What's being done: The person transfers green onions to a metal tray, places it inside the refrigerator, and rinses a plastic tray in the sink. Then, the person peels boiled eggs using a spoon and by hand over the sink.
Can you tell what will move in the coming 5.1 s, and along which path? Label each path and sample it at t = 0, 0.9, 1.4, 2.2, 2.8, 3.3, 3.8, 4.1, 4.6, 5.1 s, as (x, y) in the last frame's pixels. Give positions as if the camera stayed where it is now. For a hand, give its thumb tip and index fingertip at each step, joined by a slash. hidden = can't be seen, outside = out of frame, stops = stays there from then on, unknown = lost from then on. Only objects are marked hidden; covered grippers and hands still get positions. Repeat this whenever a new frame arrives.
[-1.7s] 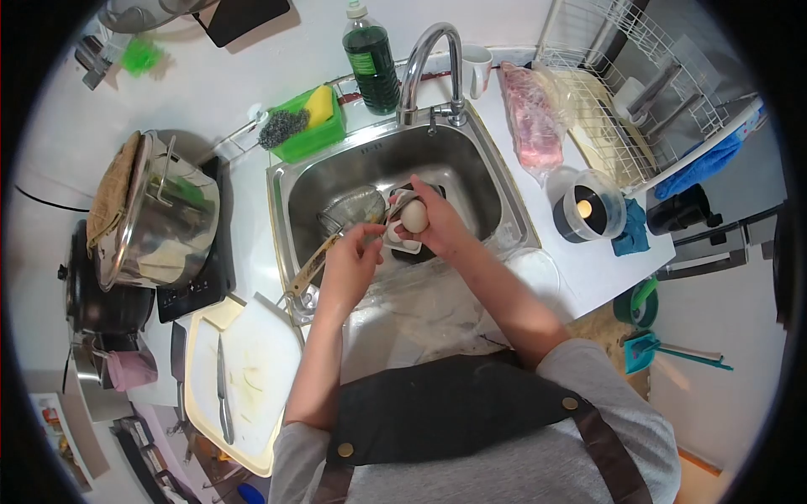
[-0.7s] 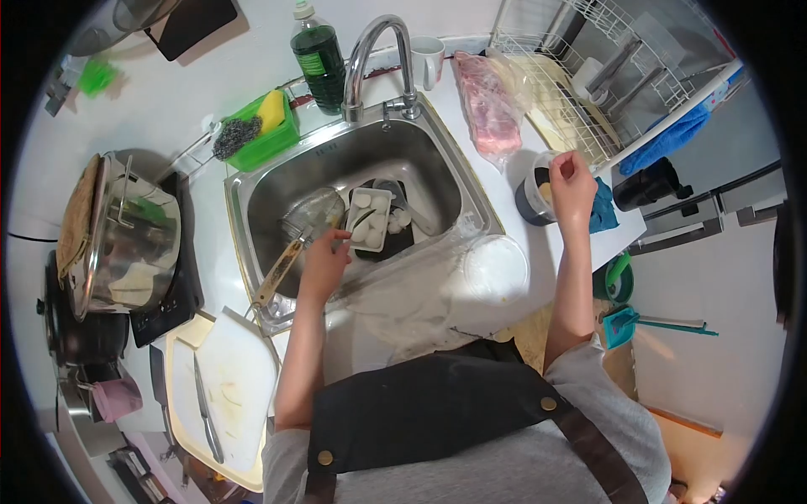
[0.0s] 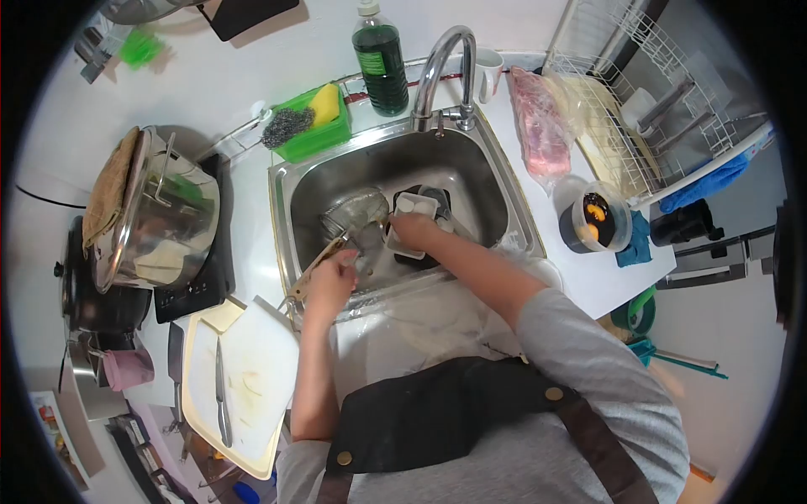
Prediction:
white boiled egg: hidden (434, 198) (434, 200) (450, 204) (442, 215) (440, 218) (417, 213) (403, 189) (412, 177) (401, 195)
metal spoon: (367, 252) (409, 178) (438, 213) (422, 217) (423, 216) (420, 219) (382, 190) (364, 170) (383, 163) (372, 173)
left hand: (350, 268)/(354, 253) (390, 232)/(395, 200) (408, 247)/(417, 222) (392, 264)/(406, 232) (400, 264)/(411, 231) (395, 260)/(406, 231) (426, 235)/(402, 201) (416, 202)/(402, 182) (420, 187)/(417, 177) (410, 215)/(394, 185)
right hand: (406, 241)/(404, 232) (423, 217)/(431, 182) (430, 218)/(440, 187) (438, 213)/(444, 179) (432, 222)/(440, 188) (433, 225)/(436, 186) (428, 208)/(414, 188) (423, 164)/(416, 151) (425, 145)/(425, 148) (421, 163)/(430, 148)

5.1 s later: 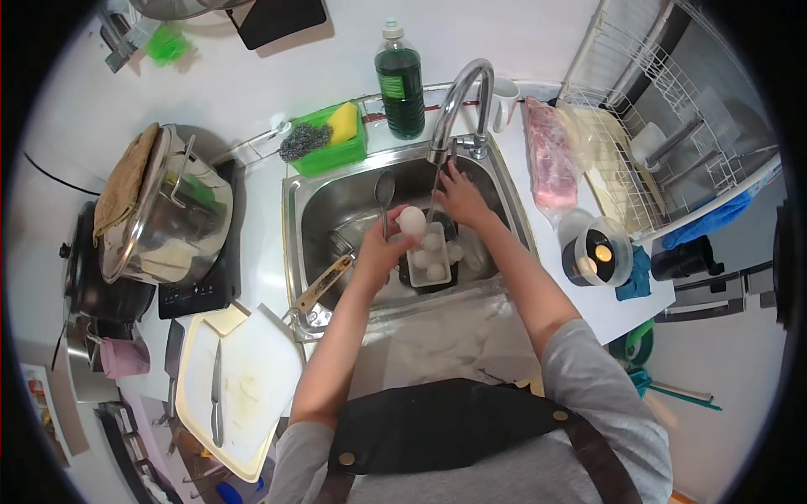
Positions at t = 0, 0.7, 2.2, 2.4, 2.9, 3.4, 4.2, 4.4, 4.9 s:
white boiled egg: (411, 220) (417, 242) (410, 236) (409, 235) (411, 235) (420, 243) (434, 235) (434, 235) (438, 242)
metal spoon: (385, 197) (395, 210) (383, 204) (381, 205) (376, 205) (402, 205) (419, 242) (418, 236) (413, 241)
left hand: (419, 240)/(405, 210) (422, 263)/(414, 220) (414, 259)/(405, 219) (417, 256)/(404, 222) (417, 258)/(404, 220) (409, 258)/(401, 227) (402, 275)/(404, 252) (401, 272)/(401, 248) (388, 281)/(393, 261)
right hand: (433, 189)/(442, 174) (428, 232)/(423, 224) (424, 227)/(419, 224) (422, 225)/(421, 224) (435, 227)/(435, 218) (434, 223)/(410, 225) (445, 223)/(429, 217) (441, 231)/(434, 210) (434, 248)/(438, 223)

